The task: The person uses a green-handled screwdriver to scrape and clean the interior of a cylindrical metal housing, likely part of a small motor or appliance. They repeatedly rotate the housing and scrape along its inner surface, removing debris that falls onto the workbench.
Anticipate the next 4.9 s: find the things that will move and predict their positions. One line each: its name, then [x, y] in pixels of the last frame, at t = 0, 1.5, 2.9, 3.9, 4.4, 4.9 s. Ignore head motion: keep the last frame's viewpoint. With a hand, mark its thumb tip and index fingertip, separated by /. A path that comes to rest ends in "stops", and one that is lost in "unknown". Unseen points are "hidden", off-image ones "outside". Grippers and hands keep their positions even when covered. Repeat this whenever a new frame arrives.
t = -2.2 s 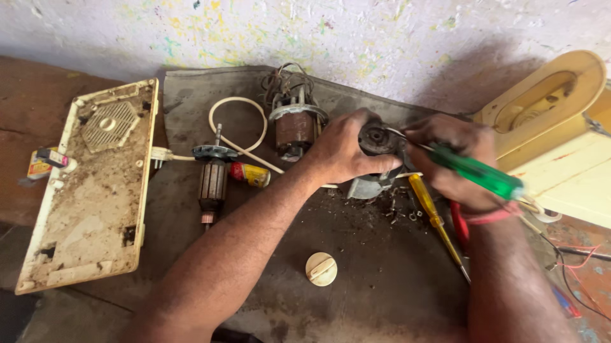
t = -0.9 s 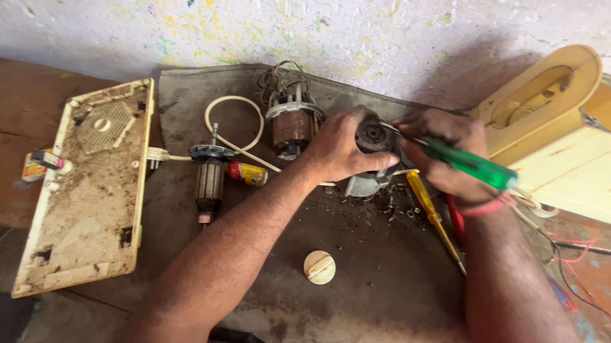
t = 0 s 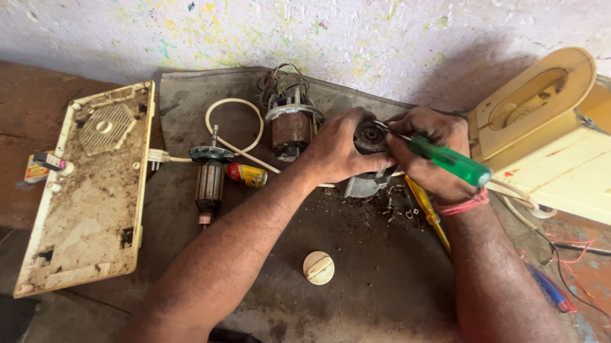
green-handled screwdriver: [434, 152] [436, 175] [431, 169] [435, 164] [436, 151] [448, 163]
left hand: [391, 165]/[372, 126] [388, 161]/[366, 101] [387, 160]/[366, 98] stops
right hand: [392, 137]/[395, 133] [399, 151]/[404, 150] [398, 146]/[398, 145] [401, 144]/[399, 138] [394, 138]/[395, 132] [400, 147]/[403, 142]

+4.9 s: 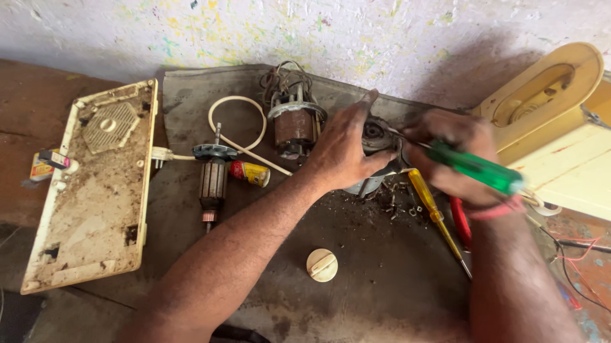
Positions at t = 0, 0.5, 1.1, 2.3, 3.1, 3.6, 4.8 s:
green-handled screwdriver: [454, 160] [460, 172] [431, 149] [454, 180] [442, 154] [441, 161] [428, 161]
left hand: [394, 158]/[373, 92] [394, 157]/[372, 93] [389, 158]/[372, 92] [388, 173]/[373, 96] [388, 166]/[370, 114] [389, 168]/[371, 114] [392, 174]/[371, 113]
right hand: [406, 144]/[409, 139] [414, 156]/[419, 151] [397, 133]/[397, 126] [410, 153]/[417, 153] [404, 143]/[408, 138] [402, 143]/[409, 143] [400, 140]/[407, 140]

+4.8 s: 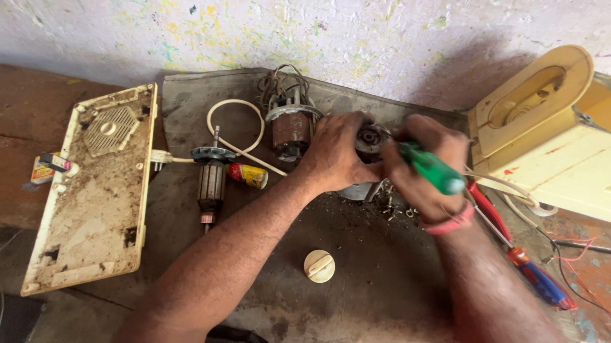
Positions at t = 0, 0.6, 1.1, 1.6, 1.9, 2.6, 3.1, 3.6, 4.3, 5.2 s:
green-handled screwdriver: [422, 162] [433, 165] [443, 154] [463, 167] [444, 168] [443, 161] [419, 162] [442, 162] [430, 167] [437, 170]
right hand: [394, 142]/[401, 142] [399, 143]/[401, 142] [398, 143]/[399, 137] [407, 155]/[414, 151] [396, 154]/[403, 151] [402, 145]/[405, 143] [387, 139]/[393, 140] [403, 147]/[404, 144] [396, 151]/[405, 150] [400, 148]/[409, 153]

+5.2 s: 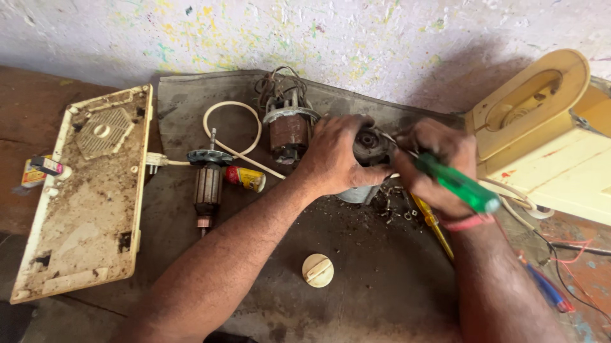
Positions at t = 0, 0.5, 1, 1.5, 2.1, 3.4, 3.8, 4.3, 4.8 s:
green-handled screwdriver: [440, 172] [465, 173] [519, 148] [462, 161] [444, 155] [468, 160] [457, 157] [456, 162] [453, 166]
cylindrical metal motor housing: [365, 162] [364, 161] [369, 164] [376, 138] [375, 130] [372, 142] stops
left hand: [390, 178]/[367, 121] [389, 177]/[366, 117] [393, 175]/[366, 108] [394, 178]/[393, 103] [387, 177]/[392, 107] [388, 166]/[370, 111] [392, 167]/[373, 111] stops
right hand: [402, 150]/[411, 156] [413, 158]/[418, 155] [497, 106]/[473, 116] [419, 129]/[415, 140] [393, 142]/[402, 127] [420, 142]/[411, 144] [407, 137]/[406, 140] [408, 135]/[410, 143] [403, 140]/[403, 141]

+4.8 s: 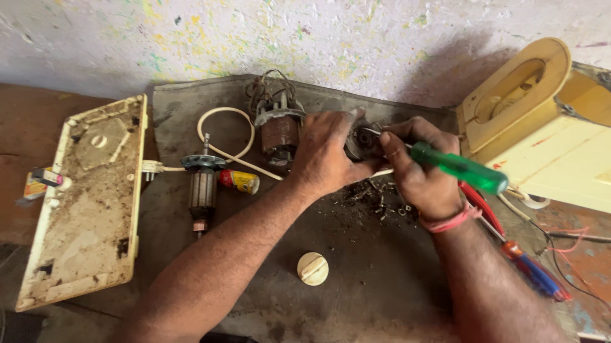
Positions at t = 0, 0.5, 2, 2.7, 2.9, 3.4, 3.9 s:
green-handled screwdriver: [437, 160] [452, 157] [457, 113] [460, 114] [463, 111] [426, 168] [400, 176]
cylindrical metal motor housing: [362, 143] [363, 145] [370, 152] [377, 152] stops
left hand: [381, 164]/[362, 111] [385, 173]/[367, 114] [392, 177]/[373, 119] [394, 181]/[379, 120] [394, 183]/[378, 118] [397, 175]/[380, 115] [398, 181]/[379, 116]
right hand: [387, 137]/[388, 138] [391, 151]/[395, 151] [399, 132]/[402, 140] [402, 137]/[407, 143] [411, 126]/[415, 134] [394, 156]/[402, 157] [392, 167]/[401, 157]

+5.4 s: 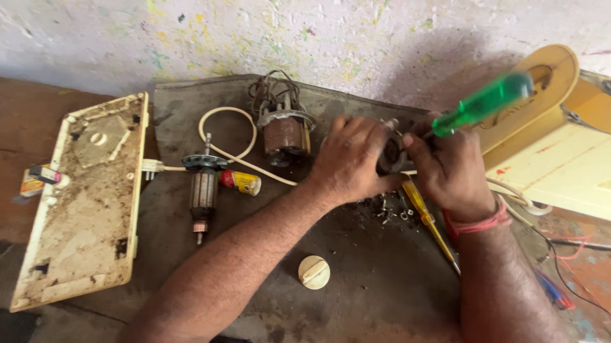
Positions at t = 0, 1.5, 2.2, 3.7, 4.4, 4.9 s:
green-handled screwdriver: [460, 118] [538, 114] [453, 137] [475, 153] [514, 133] [441, 155]
cylindrical metal motor housing: [385, 152] [378, 153] [379, 143] [383, 168] [378, 175] [368, 161]
left hand: [407, 183]/[391, 122] [400, 182]/[380, 118] [395, 177]/[346, 115] [376, 144]/[357, 125] [376, 160]/[374, 148] [363, 143]/[362, 128]
right hand: [411, 137]/[414, 140] [502, 102]/[490, 109] [426, 118]/[404, 125] [435, 139]/[395, 147] [457, 122]/[457, 130] [406, 160]/[415, 153]

